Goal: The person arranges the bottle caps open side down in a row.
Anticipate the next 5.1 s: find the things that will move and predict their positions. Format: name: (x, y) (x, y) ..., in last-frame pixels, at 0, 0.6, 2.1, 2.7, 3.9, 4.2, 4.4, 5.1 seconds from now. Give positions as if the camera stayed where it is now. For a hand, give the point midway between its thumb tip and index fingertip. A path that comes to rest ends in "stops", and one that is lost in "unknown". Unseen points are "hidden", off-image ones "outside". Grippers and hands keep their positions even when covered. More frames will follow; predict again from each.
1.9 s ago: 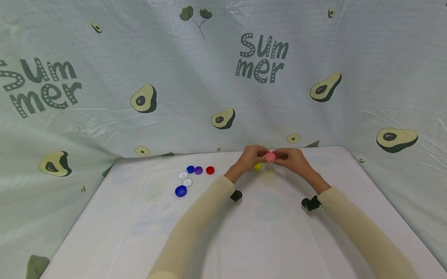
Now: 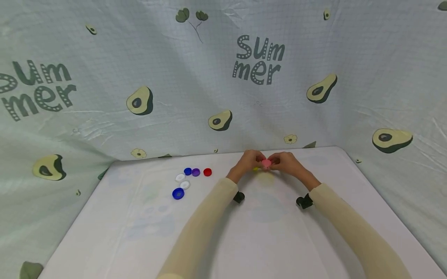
left hand: (263, 165) (261, 166) (261, 168) (247, 156) (185, 177) (176, 185) (170, 192) (173, 196)
right hand: (265, 165) (264, 166) (264, 167) (262, 165) (207, 184) (195, 190) (189, 193) (183, 197)

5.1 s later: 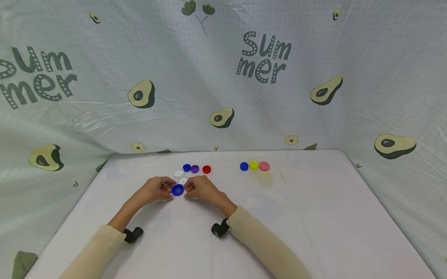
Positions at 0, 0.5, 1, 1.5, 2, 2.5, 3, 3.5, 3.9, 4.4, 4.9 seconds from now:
large blue bottle cap: (177, 190) (180, 192) (179, 190) (184, 186) (191, 183) (199, 183) (211, 179) (224, 176) (229, 174) (236, 174) (245, 175)
left hand: (171, 192) (175, 193) (175, 190) (179, 186) (186, 185) (193, 183) (207, 180) (219, 176) (225, 175) (232, 174) (242, 175)
right hand: (182, 193) (182, 193) (181, 192) (185, 188) (191, 184) (199, 184) (211, 181) (224, 177) (229, 174) (236, 174) (246, 175)

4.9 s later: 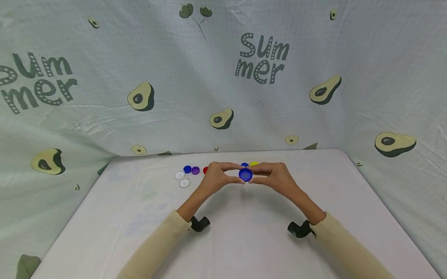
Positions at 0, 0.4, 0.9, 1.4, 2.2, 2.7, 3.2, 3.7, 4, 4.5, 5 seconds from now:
large blue bottle cap: (245, 175) (251, 176) (257, 176) (260, 175) (274, 165) (282, 163) (279, 166) (282, 167) (284, 167) (282, 161) (280, 162)
left hand: (242, 175) (247, 177) (253, 177) (257, 175) (270, 166) (275, 163) (277, 158) (279, 162) (280, 167) (278, 161) (276, 163)
right hand: (246, 176) (251, 178) (258, 178) (262, 176) (277, 168) (282, 165) (282, 168) (282, 169) (284, 170) (281, 163) (278, 163)

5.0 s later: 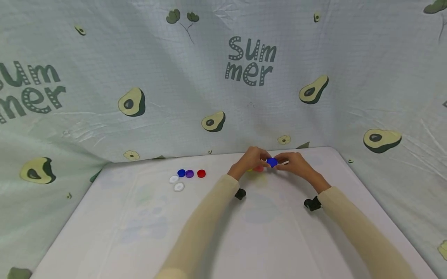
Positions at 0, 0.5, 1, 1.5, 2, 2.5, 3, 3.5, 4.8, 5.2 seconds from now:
red bottle cap: (201, 174) (201, 174) (201, 174) (201, 174) (201, 174) (201, 174) (200, 173) (202, 172) (209, 164) (211, 162)
left hand: (269, 163) (265, 166) (266, 167) (255, 162) (214, 166) (194, 171) (196, 173) (198, 173) (207, 166) (207, 164)
right hand: (271, 163) (268, 167) (270, 167) (271, 166) (239, 169) (207, 172) (202, 173) (200, 173) (210, 165) (212, 164)

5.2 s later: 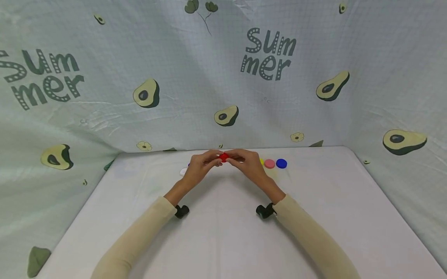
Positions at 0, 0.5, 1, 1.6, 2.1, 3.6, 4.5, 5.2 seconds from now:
red bottle cap: (223, 157) (226, 160) (232, 161) (242, 163) (247, 163) (250, 172) stops
left hand: (219, 159) (221, 162) (229, 162) (239, 164) (244, 164) (246, 172) (244, 173) (196, 169)
right hand: (224, 158) (225, 161) (231, 162) (241, 164) (245, 164) (249, 173) (250, 173) (226, 173)

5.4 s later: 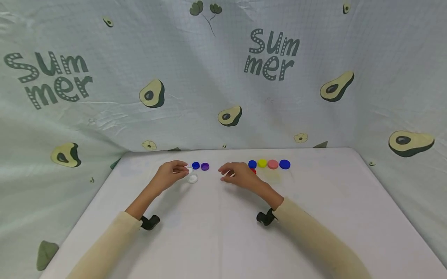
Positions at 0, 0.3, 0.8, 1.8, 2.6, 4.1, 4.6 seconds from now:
white bottle cap: (192, 178) (192, 178) (192, 178) (193, 179) (197, 175) (224, 172) (230, 171)
left hand: (185, 169) (179, 173) (183, 178) (189, 179) (193, 175) (219, 171) (226, 171)
right hand: (217, 176) (205, 178) (194, 177) (193, 180) (197, 176) (224, 172) (230, 172)

